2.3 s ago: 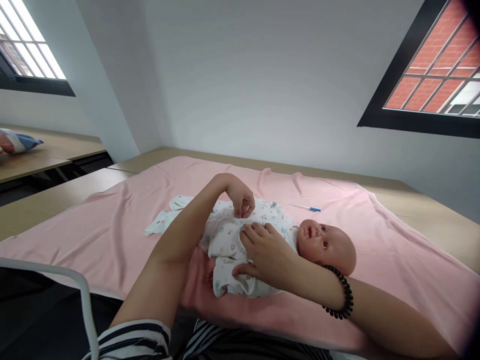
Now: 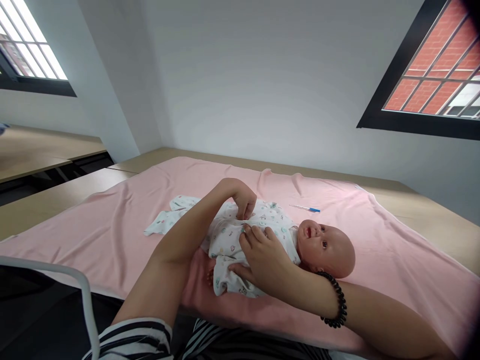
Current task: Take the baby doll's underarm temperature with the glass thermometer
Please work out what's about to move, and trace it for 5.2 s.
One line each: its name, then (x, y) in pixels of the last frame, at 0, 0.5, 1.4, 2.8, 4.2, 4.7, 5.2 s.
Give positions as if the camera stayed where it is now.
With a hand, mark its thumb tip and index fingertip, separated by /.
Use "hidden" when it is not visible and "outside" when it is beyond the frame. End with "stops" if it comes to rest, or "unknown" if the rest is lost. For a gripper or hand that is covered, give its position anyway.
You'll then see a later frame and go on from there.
right hand: (227, 268)/(241, 237) (228, 265)/(241, 238) (230, 259)/(241, 230) (232, 257)/(241, 230) (232, 257)/(241, 226) (232, 256)/(241, 226) (264, 238)/(264, 228)

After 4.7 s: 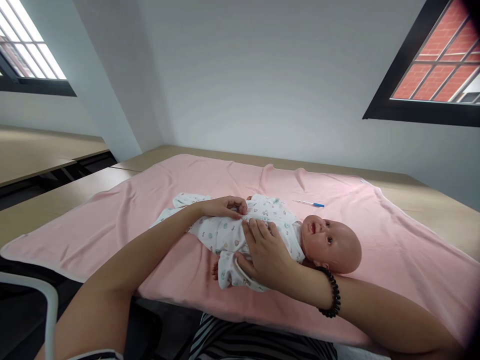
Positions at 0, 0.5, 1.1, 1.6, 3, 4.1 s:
left hand: (244, 220)/(244, 216) (245, 222)/(245, 218) (245, 222)/(245, 219) (245, 222)/(244, 219) (225, 221)/(217, 216) (226, 219)/(216, 214)
right hand: (236, 252)/(244, 222) (267, 234)/(268, 224) (270, 223)/(270, 227) (270, 220)/(271, 222) (321, 228)/(322, 218) (332, 224)/(341, 225)

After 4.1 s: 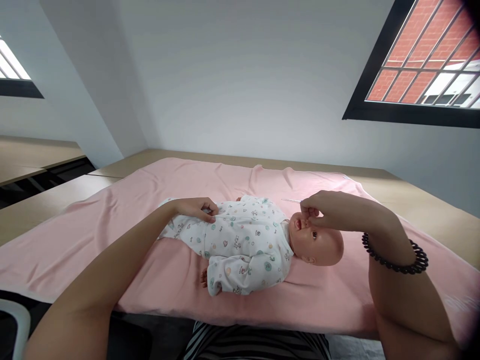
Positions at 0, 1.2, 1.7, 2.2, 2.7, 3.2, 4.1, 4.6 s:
right hand: (316, 220)/(324, 221) (311, 223)/(305, 231) (304, 227)/(308, 229) (305, 218)/(320, 222) (310, 216)/(327, 216) unknown

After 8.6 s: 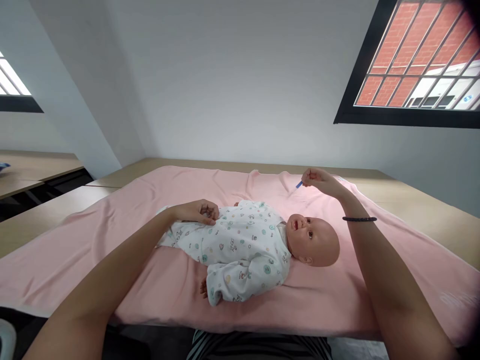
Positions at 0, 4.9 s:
glass thermometer with blue end: (296, 188) (379, 119)
left hand: (215, 226)/(215, 222) (45, 109)/(90, 119)
right hand: (304, 183)/(304, 182) (360, 134)/(366, 129)

